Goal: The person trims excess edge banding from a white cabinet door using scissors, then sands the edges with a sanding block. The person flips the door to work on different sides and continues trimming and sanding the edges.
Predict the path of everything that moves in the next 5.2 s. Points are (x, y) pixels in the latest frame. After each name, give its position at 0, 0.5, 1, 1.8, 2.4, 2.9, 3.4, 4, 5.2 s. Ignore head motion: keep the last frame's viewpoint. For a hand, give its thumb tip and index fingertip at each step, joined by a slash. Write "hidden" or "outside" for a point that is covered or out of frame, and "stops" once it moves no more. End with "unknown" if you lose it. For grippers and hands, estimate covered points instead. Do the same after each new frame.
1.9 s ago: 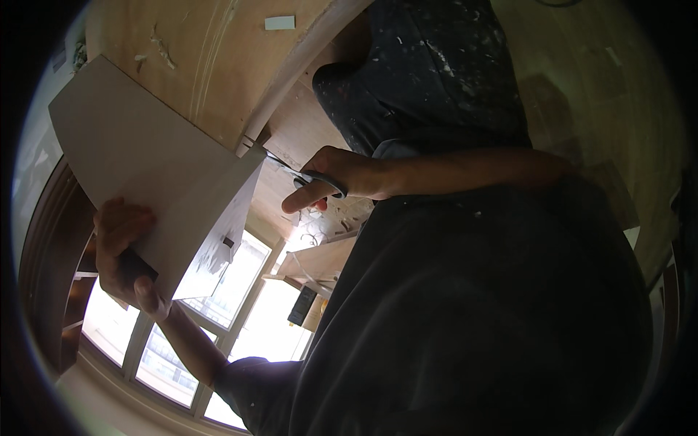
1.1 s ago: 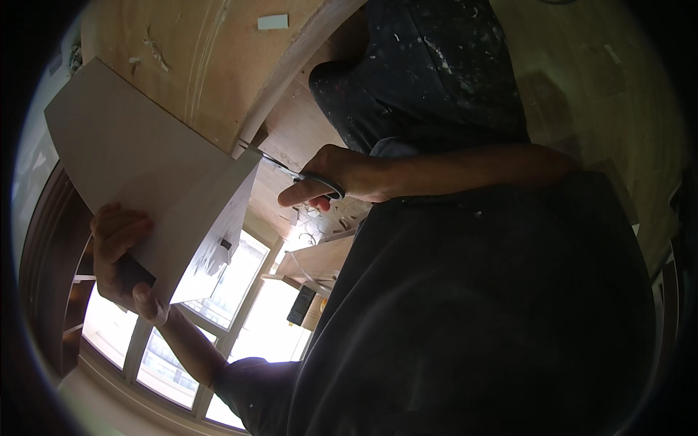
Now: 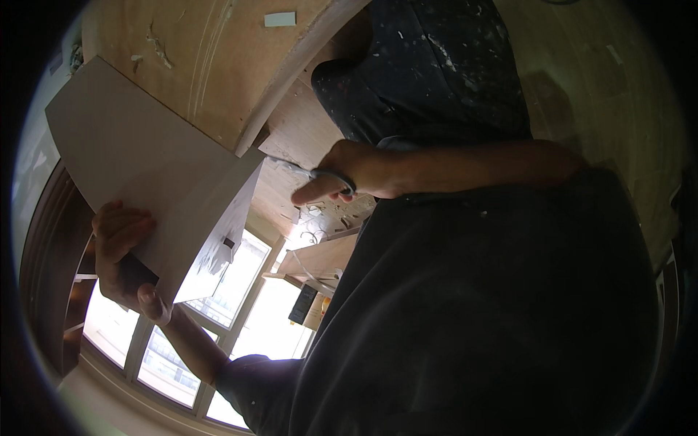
black-handled scissors: (312, 173) (377, 125) (385, 90) (476, 100) hidden hidden hidden hidden hidden
crumpled off-white rag: hidden hidden hidden hidden hidden hidden (448, 288) (461, 276) (242, 94)
left hand: (150, 296)/(141, 220) (171, 302)/(180, 240) (265, 143)/(270, 125) (244, 121)/(260, 113) (259, 116)/(279, 121) (356, 185)/(360, 170) (411, 288)/(412, 288) (475, 280)/(476, 282) (145, 263)/(160, 270)
right hand: (299, 199)/(325, 203) (371, 162)/(381, 136) (391, 131)/(386, 96) (472, 158)/(473, 120) unknown

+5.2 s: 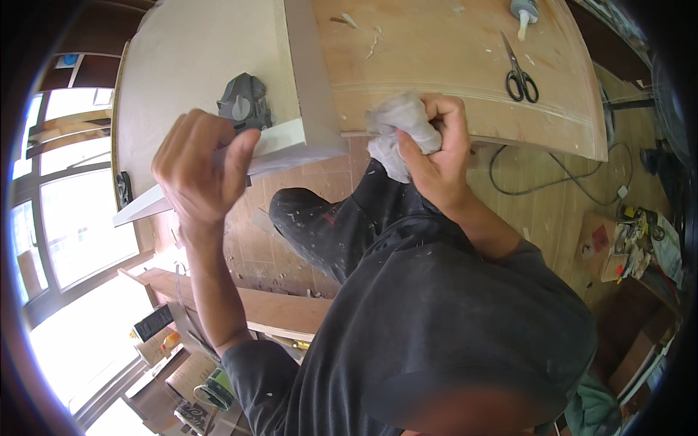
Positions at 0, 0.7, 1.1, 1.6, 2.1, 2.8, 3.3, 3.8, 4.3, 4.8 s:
crumpled off-white rag: (401, 133) (358, 151) (324, 176) (345, 183) (351, 185) (373, 185) (372, 196) (370, 206) (350, 188) (339, 184)
left hand: (248, 118)/(224, 139) (250, 115)/(224, 149) (225, 129)/(212, 171) (209, 138)/(203, 185) (192, 146)/(198, 189) (176, 168)/(186, 187) (178, 165)/(186, 186) (184, 171)/(189, 188) (179, 232)/(188, 232) (175, 248)/(183, 237)
right hand: (396, 137)/(415, 115) (339, 154)/(345, 125) (315, 186)/(311, 163) (326, 190)/(320, 167) (325, 190)/(322, 175) (350, 181)/(345, 167) (351, 191)/(346, 181) (349, 189)/(344, 183) (327, 219)/(326, 188) (324, 218)/(320, 191)

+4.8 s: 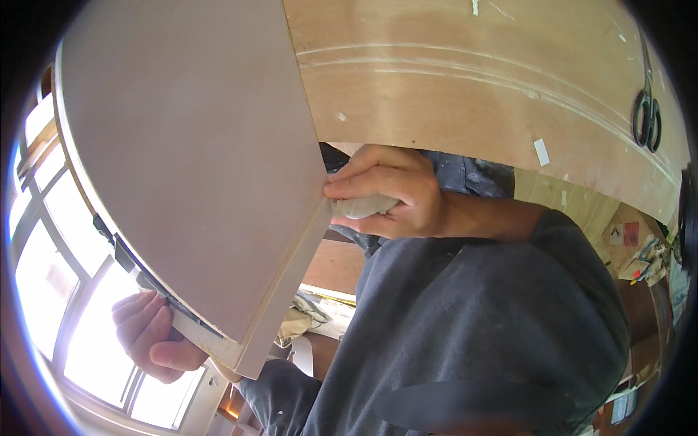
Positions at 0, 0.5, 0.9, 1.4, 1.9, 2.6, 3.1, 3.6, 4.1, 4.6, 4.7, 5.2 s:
crumpled off-white rag: (362, 205) (375, 222) (372, 213) (379, 186) (375, 184) (330, 173) (307, 237) (322, 300) (346, 310) (288, 285) (296, 259) (269, 271)
left hand: (163, 370)/(163, 316) (165, 378)/(163, 322) (156, 382)/(160, 321) (147, 374)/(150, 315) (147, 381)/(150, 320) (143, 328)/(154, 288) (135, 313)/(150, 283) (128, 294)/(154, 284) (125, 297)/(153, 286) (125, 296)/(154, 284) (129, 297)/(158, 288) (121, 294)/(158, 297)
right hand: (341, 218)/(332, 190) (365, 221)/(331, 200) (364, 212)/(333, 197) (359, 189)/(350, 167) (349, 199)/(335, 173) (326, 241)/(311, 262) (315, 310)/(276, 335) (294, 310)/(246, 324) (307, 317)/(273, 320) (299, 312)/(277, 350) (311, 290)/(290, 320) (308, 303)/(289, 337)

